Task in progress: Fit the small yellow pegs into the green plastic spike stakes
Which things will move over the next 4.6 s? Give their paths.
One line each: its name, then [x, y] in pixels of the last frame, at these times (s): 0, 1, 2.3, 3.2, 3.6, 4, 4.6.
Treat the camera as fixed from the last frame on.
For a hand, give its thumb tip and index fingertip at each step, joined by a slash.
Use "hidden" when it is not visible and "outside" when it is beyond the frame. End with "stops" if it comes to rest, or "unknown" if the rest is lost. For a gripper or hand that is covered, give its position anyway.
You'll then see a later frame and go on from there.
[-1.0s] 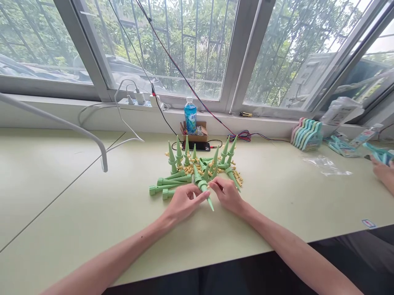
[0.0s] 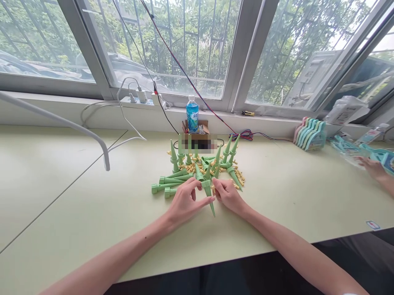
green plastic spike stake: [209, 196] [206, 185] [206, 186] [209, 182] [210, 192] [210, 194] [208, 181]
left hand: [214, 197]/[201, 194] [208, 189]/[204, 181] [209, 192]/[205, 195] [204, 182]/[204, 192] [210, 192]/[205, 199] [211, 194]/[202, 195] [201, 179]/[204, 192]

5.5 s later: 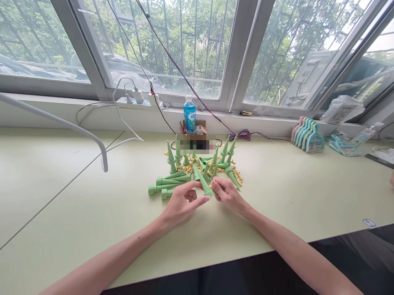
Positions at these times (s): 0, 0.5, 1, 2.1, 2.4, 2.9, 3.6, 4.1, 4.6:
green plastic spike stake: [205, 185] [206, 181] [205, 189] [203, 194] [203, 195] [203, 199] [201, 200] stops
left hand: [209, 197]/[205, 191] [206, 191]/[203, 183] [206, 188]/[204, 202] [205, 186]/[200, 194] [206, 185]/[204, 194] [207, 185]/[208, 192] [208, 186]/[209, 186] [211, 197]/[210, 188] [210, 196]/[212, 189]
right hand: [212, 182]/[219, 194] [212, 179]/[218, 191] [211, 183]/[215, 193] [209, 185]/[214, 197] [208, 185]/[212, 197] stops

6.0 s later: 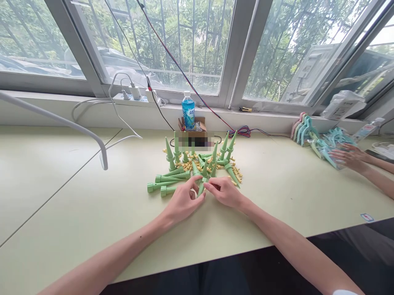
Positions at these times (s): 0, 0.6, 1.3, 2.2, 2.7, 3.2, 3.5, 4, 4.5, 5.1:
small yellow screw peg: hidden hidden [228, 183] [208, 187] [208, 187] [207, 187] [207, 185] [212, 178] [210, 181] [209, 182]
left hand: [205, 193]/[204, 179] [204, 193]/[198, 182] [202, 184]/[198, 183] [203, 183]/[199, 193] [204, 185]/[201, 197] [203, 185]/[204, 193] [201, 184]/[201, 191] [203, 190]/[203, 180] [203, 193]/[203, 182] [201, 191]/[201, 179]
right hand: [205, 185]/[216, 193] [219, 170]/[224, 183] [228, 178]/[229, 180] [208, 188]/[209, 191] [206, 191]/[204, 194] [206, 191]/[205, 190] [207, 186]/[206, 186] [213, 179]/[212, 180] [211, 182]/[210, 183] [211, 182]/[211, 184]

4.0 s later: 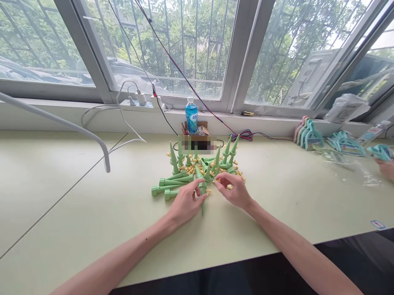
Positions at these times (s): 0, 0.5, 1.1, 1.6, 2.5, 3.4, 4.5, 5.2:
right hand: [217, 183]/[216, 184] [215, 186]/[213, 186] [214, 186]/[215, 188] [214, 185]/[213, 185] [211, 187]/[211, 186] stops

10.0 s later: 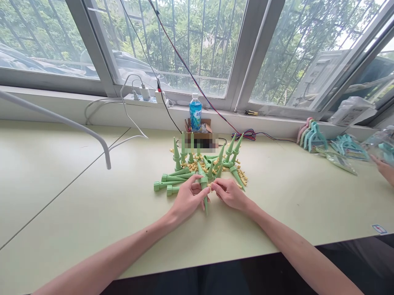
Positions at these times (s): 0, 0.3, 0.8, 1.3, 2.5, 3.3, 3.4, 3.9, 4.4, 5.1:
right hand: [211, 185]/[214, 194] [211, 184]/[213, 193] [212, 184]/[214, 195] [211, 186]/[214, 192] [212, 185]/[215, 192] [212, 184]/[214, 191] [211, 185]/[213, 190] [213, 184]/[217, 193] [212, 185]/[212, 184] [214, 185]/[217, 192]

